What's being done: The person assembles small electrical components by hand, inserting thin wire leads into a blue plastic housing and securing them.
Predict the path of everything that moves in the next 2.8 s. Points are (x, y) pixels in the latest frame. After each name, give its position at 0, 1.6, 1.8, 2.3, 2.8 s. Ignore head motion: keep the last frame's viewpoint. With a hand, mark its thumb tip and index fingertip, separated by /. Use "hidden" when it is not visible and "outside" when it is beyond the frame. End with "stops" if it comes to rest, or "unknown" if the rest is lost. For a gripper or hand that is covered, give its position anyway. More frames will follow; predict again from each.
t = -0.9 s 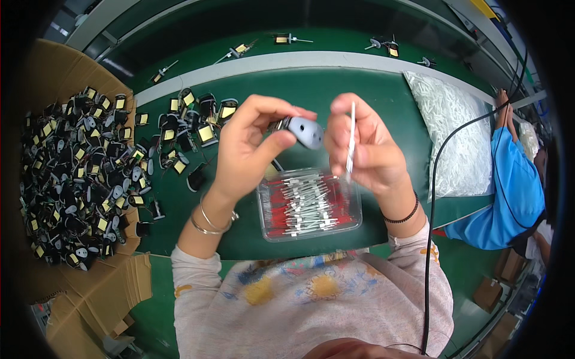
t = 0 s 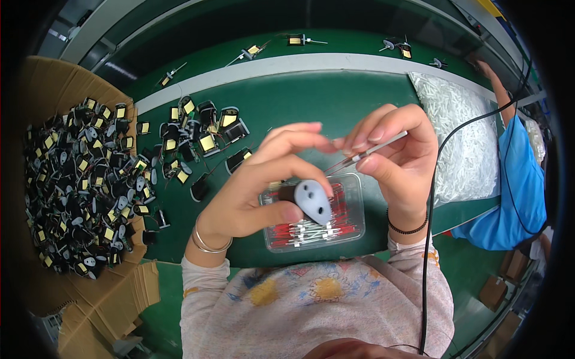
black component with blue-gray oval plastic cap: (311, 200) (311, 180) stops
thin wire lead with white sleeve: (365, 154) (355, 210) (352, 213) (359, 214) (350, 212)
left hand: (306, 222)/(320, 187) (310, 182)/(310, 161) (313, 183)/(306, 160) unknown
right hand: (360, 165)/(376, 130) (351, 211)/(376, 207) (346, 213)/(373, 212) (351, 217)/(375, 207) (344, 214)/(368, 210)

